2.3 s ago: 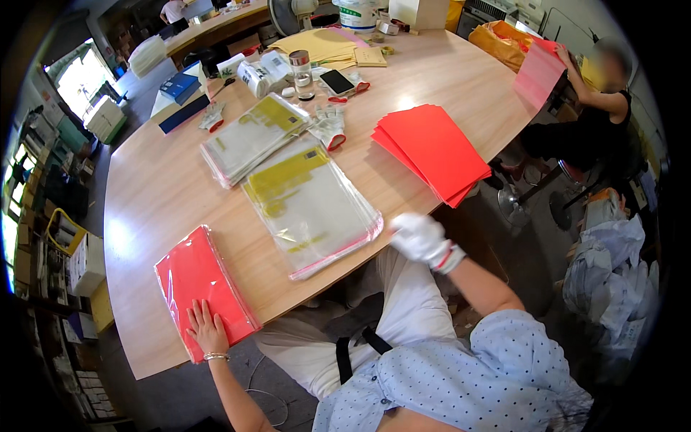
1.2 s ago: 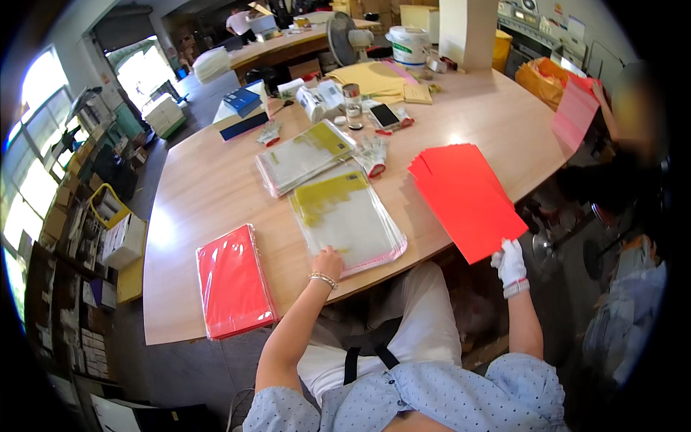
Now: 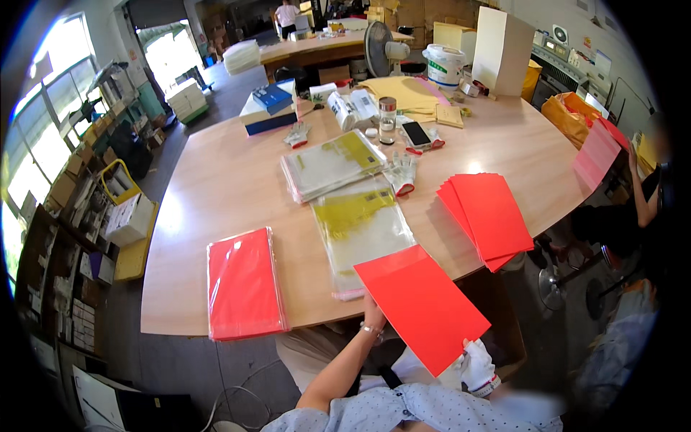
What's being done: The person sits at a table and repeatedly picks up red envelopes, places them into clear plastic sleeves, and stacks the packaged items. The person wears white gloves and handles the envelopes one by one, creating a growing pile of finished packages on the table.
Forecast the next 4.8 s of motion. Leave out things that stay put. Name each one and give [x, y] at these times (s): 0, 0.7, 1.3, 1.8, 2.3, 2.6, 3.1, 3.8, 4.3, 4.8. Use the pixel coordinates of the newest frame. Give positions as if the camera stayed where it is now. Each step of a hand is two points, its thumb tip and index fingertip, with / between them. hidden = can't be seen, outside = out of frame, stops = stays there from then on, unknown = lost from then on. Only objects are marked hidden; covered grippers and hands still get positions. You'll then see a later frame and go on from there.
red envelope: [423, 306] [388, 260] [392, 261] [386, 263] [388, 264] [386, 266] [382, 265] [266, 266] [242, 280] [240, 285]
clear plastic sleeve: [365, 229] [387, 261] [391, 260] [384, 263] [385, 264] [383, 267] [380, 266] [265, 266] [242, 280] [240, 285]
left hand: [382, 291]/[376, 277] [380, 325]/[383, 318] [361, 323]/[369, 322] [353, 332]/[350, 325] [355, 318]/[350, 320] [353, 316]/[349, 320] [351, 314]/[345, 320] [232, 323]/[229, 315] [245, 307]/[233, 288] [244, 306]/[222, 289]
right hand: [467, 340]/[462, 337] [415, 318]/[410, 320] [378, 332]/[378, 329] [479, 337]/[480, 331] [441, 294]/[443, 295] [442, 293]/[438, 291] [436, 293]/[438, 298] [326, 311]/[320, 302] [282, 321]/[282, 318] [483, 259]/[486, 244]

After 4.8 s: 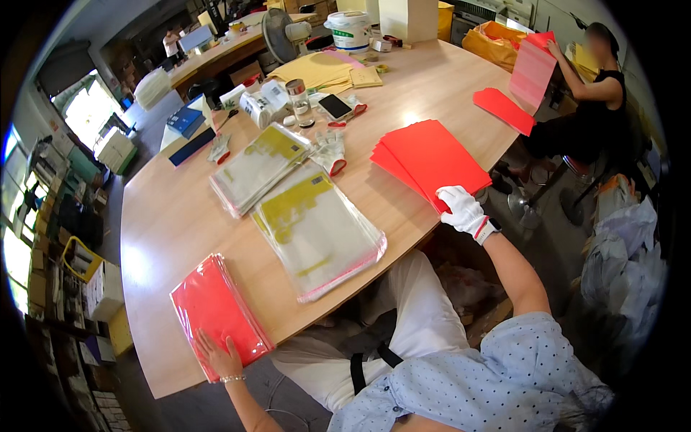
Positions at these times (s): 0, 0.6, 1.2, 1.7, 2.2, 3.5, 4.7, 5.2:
red envelope: [436, 162] [447, 187] [403, 279] [396, 273] [398, 282] [343, 247] stops
clear plastic sleeve: [317, 230] [318, 228] [310, 222] [313, 219] [316, 226] [343, 247] stops
left hand: [227, 337]/[201, 329] [315, 271]/[312, 266] [303, 263]/[301, 265] [310, 258]/[312, 261] [356, 278]/[341, 266] [337, 317]/[351, 315] [332, 330]/[320, 322] [335, 310]/[330, 315]
right hand: [442, 211]/[441, 195] [470, 245]/[471, 240] [470, 269]/[453, 259] [455, 290]/[448, 294] [452, 300]/[446, 302] [448, 241]/[448, 241] [439, 267]/[436, 257] [406, 261]/[410, 262]

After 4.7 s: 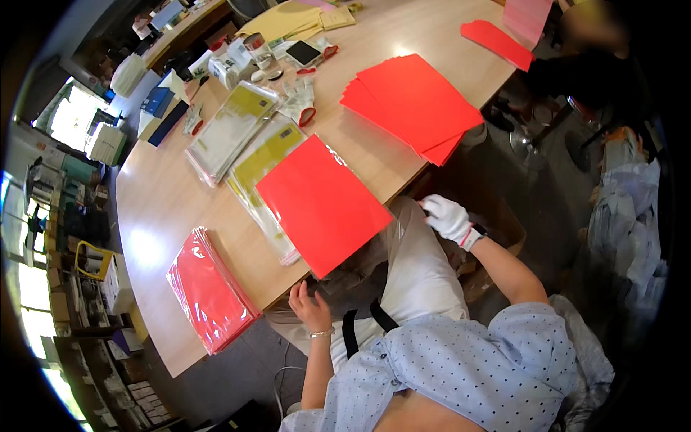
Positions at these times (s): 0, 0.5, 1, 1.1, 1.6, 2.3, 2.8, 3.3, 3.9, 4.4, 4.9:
red envelope: [324, 204] [320, 204] [320, 210] [302, 225] [210, 284] [210, 290] stops
clear plastic sleeve: [324, 204] [320, 204] [320, 210] [302, 225] [210, 284] [210, 290] stops
red envelope: [420, 102] [420, 102] [420, 102] [420, 102] [420, 102] [414, 99] [427, 121] [428, 125] [368, 237] [368, 240] [319, 208]
clear plastic sleeve: hidden hidden hidden hidden [291, 185] [291, 185] [291, 185] [289, 183] [280, 180] [278, 187] [313, 197]
left hand: [319, 290]/[305, 283] [318, 270]/[313, 276] [306, 277]/[298, 271] [289, 291]/[280, 282] [212, 335]/[195, 326] [216, 308]/[198, 303] [299, 237]/[287, 218] [286, 218]/[285, 217] [272, 222]/[268, 218] [311, 237]/[290, 227] [372, 252]/[369, 244]
right hand: [428, 216]/[424, 205] [387, 213]/[393, 213] [380, 222]/[379, 226] [364, 235]/[362, 238] [246, 309]/[252, 304] [423, 153]/[423, 140] [439, 187]/[439, 178] [471, 162]/[465, 165] [436, 253]/[429, 252] [434, 255]/[429, 258] [378, 238]/[373, 241]

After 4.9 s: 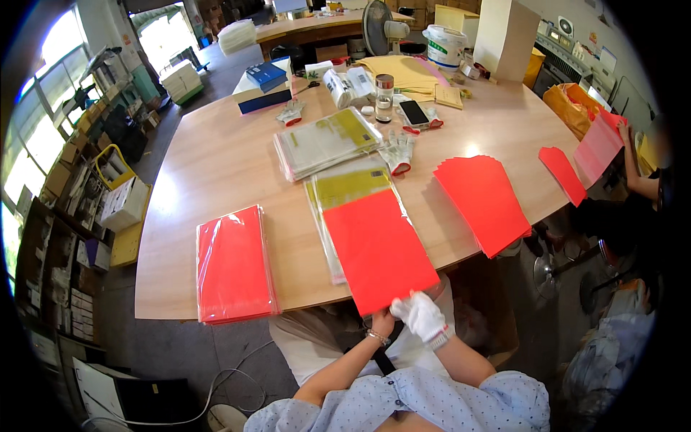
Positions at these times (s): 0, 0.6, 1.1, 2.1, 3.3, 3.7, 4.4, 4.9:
red envelope: [379, 248] [376, 242] [373, 245] [376, 249] [236, 265] stops
clear plastic sleeve: [374, 238] [376, 242] [374, 245] [376, 249] [236, 265] stops
red envelope: [487, 202] [487, 202] [487, 202] [487, 202] [487, 202] [489, 202] [478, 228] [419, 298]
left hand: [396, 307]/[396, 298] [350, 307]/[361, 306] [343, 312]/[353, 313] [342, 302]/[340, 302] [236, 286]/[220, 270] [316, 285]/[318, 274] [354, 263]/[353, 256] [345, 253]/[346, 248]
right hand: [416, 295]/[411, 296] [362, 315]/[363, 309] [494, 318]/[497, 318] [424, 282]/[425, 280] [492, 269]/[494, 266] [493, 252]/[497, 244] [518, 255]/[510, 258] [471, 317]/[463, 309]

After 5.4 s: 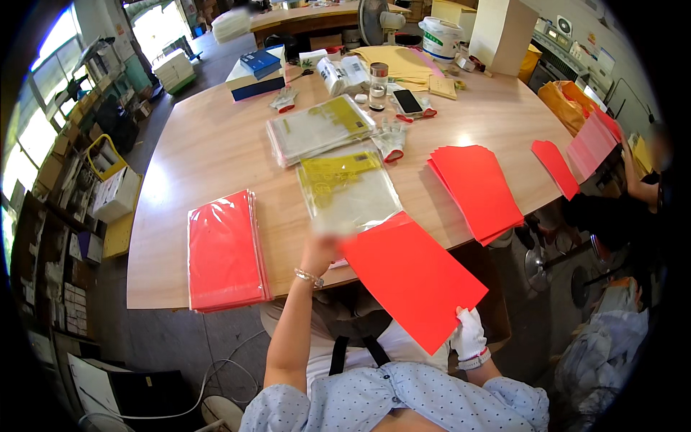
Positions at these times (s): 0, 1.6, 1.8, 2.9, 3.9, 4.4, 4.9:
red envelope: [413, 279] [370, 233] [373, 234] [362, 242] [226, 250] stops
clear plastic sleeve: [350, 200] [370, 233] [373, 234] [362, 242] [226, 250] stops
red envelope: [478, 190] [478, 190] [478, 190] [478, 190] [478, 190] [494, 187] [480, 221]
left hand: [337, 242]/[338, 234] [340, 298]/[355, 300] [340, 300]/[351, 303] [330, 293]/[325, 284] [234, 272]/[223, 255] [327, 259]/[331, 236] [341, 240]/[336, 238]
right hand: [460, 306]/[457, 301] [469, 267]/[468, 275] [496, 309]/[496, 309] [411, 278]/[410, 267] [423, 256]/[423, 245] [486, 235]/[487, 231] [503, 254]/[499, 261]

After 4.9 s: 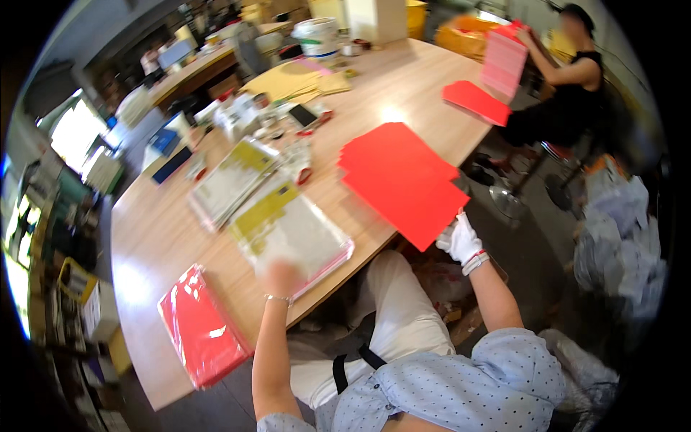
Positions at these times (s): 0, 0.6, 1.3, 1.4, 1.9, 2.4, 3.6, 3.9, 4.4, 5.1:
red envelope: [408, 197] [361, 284] [360, 280] [359, 281] [343, 279] [337, 286] [307, 261] [307, 258] [311, 260] [198, 329]
clear plastic sleeve: [292, 234] [279, 233] [280, 238] [279, 238] [276, 233] [301, 237] [310, 260] [308, 259] [311, 262] [199, 329]
left hand: [293, 273]/[288, 274] [295, 267]/[288, 269] [291, 278]/[293, 272] [289, 281]/[289, 276] [291, 276]/[284, 273] [352, 286]/[346, 281] [315, 331]/[331, 327] [318, 332]/[314, 327] [303, 320]/[309, 327] [195, 381]/[180, 372]
right hand: [451, 213]/[449, 222] [425, 289]/[416, 285] [427, 290]/[422, 288] [427, 289]/[421, 287] [407, 293]/[401, 291] [402, 301]/[397, 302] [469, 241]/[469, 239] [389, 275]/[382, 266] [372, 263]/[374, 265] [236, 350]/[242, 347]

